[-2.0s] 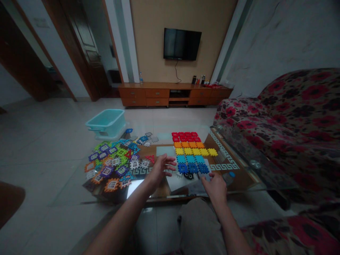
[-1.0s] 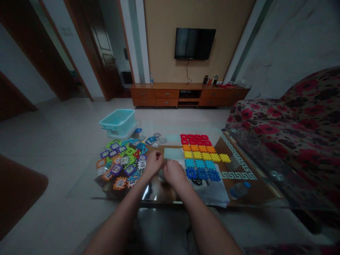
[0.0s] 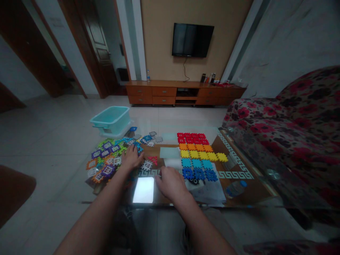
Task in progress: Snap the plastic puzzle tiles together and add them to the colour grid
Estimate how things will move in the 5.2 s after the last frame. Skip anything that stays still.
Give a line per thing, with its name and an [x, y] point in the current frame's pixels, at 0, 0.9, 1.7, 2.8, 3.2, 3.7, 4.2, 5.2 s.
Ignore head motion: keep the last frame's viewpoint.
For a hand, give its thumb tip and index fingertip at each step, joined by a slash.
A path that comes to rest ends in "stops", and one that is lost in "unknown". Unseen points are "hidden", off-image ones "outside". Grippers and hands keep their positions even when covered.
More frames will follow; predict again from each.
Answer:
left hand: [143, 152]/[137, 147] [144, 154]/[142, 149] [143, 154]/[141, 149] [143, 154]/[140, 149] [143, 154]/[141, 147] [143, 154]/[141, 149] [143, 153]/[140, 147] [154, 149]/[155, 146]

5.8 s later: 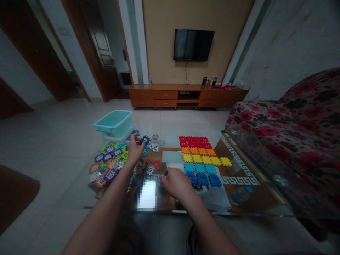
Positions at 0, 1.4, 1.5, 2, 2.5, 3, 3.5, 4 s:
blue square puzzle tile: [144, 141] [165, 162] [165, 163] [166, 162] [165, 164] [164, 164] [164, 163] [168, 158]
left hand: [145, 141]/[142, 136] [141, 148]/[139, 146] [142, 149]/[140, 147] [144, 150]/[143, 147] [142, 150]/[141, 148] [144, 150]/[141, 148] [142, 146]/[141, 148] [139, 145]/[142, 152]
right hand: [162, 177]/[164, 177] [169, 161]/[167, 156] [169, 162]/[167, 157] [171, 162]/[168, 157] [169, 162]/[167, 157] [168, 162]/[166, 157] [168, 161]/[166, 157] [172, 157]/[170, 154]

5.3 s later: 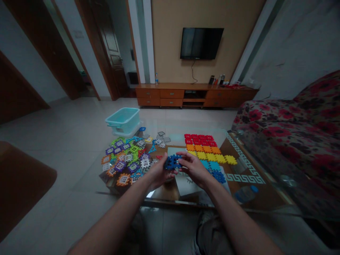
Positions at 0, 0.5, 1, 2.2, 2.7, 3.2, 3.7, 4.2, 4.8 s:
blue square puzzle tile: [170, 164] [174, 163] [175, 162] [173, 164] [170, 167] [168, 162] [169, 158] stops
left hand: [168, 154]/[175, 161] [175, 160]/[177, 160] [176, 162]/[176, 159] [172, 157]/[175, 164] [172, 159]/[172, 165] [168, 154]/[169, 159] [168, 152]/[170, 154] stops
right hand: [178, 160]/[177, 154] [179, 159]/[179, 155] [178, 159]/[177, 155] [175, 171]/[172, 158] [174, 174]/[170, 161] [170, 171]/[172, 155] [170, 165]/[169, 163] stops

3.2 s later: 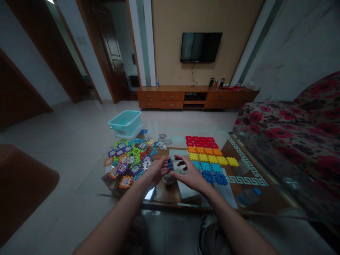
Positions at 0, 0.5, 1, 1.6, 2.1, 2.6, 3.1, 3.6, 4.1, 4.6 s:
blue square puzzle tile: [171, 164] [171, 160] [171, 159] [172, 158] [174, 156] [202, 156] [240, 174] [234, 180] stops
blue square puzzle tile: [169, 164] [171, 160] [171, 159] [171, 158] [173, 157] [202, 158] [240, 174] [234, 180] stops
left hand: [170, 156]/[171, 161] [170, 154]/[171, 156] [170, 155]/[171, 155] [171, 155]/[172, 155] [167, 152]/[171, 152] [176, 159]/[174, 155] [180, 160]/[177, 155] stops
right hand: [172, 173]/[174, 157] [172, 167]/[171, 165] [172, 166]/[172, 164] [173, 165]/[172, 164] [176, 163]/[177, 161] [204, 164]/[208, 162] [240, 180]/[246, 182] [234, 186]/[241, 188] stops

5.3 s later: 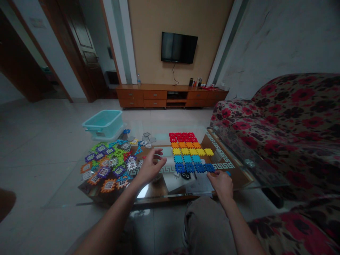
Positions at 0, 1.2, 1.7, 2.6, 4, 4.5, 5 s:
left hand: [166, 157]/[163, 151] [167, 159]/[164, 152] [168, 159]/[164, 152] [168, 159]/[165, 152] [168, 161]/[165, 152] [167, 161]/[164, 153] [158, 161]/[157, 154]
right hand: [210, 173]/[215, 174] [210, 172]/[215, 174] [209, 172]/[215, 173] [209, 172]/[215, 174] [209, 172]/[215, 173] [212, 171]/[215, 172] [163, 160]/[165, 163]

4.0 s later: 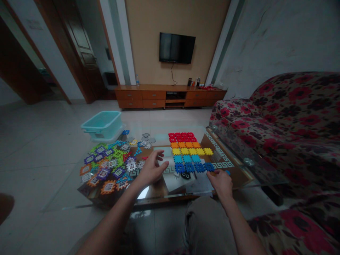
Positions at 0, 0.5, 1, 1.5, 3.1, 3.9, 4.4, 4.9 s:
blue square puzzle tile: hidden hidden hidden hidden [133, 140] [150, 146] [155, 149] [158, 152]
left hand: [168, 161]/[165, 153] [166, 162]/[163, 153] [158, 161]/[156, 154] [142, 157]/[141, 152] [134, 145]/[132, 141] [149, 149]/[147, 149] [154, 153]/[151, 150] [154, 151]/[153, 151]
right hand: [209, 172]/[214, 173] [212, 170]/[215, 171] [163, 161]/[165, 163] [151, 185]/[153, 183] [158, 179]/[160, 178] [156, 154]/[156, 152] [158, 151]/[158, 152] [162, 149]/[159, 148]

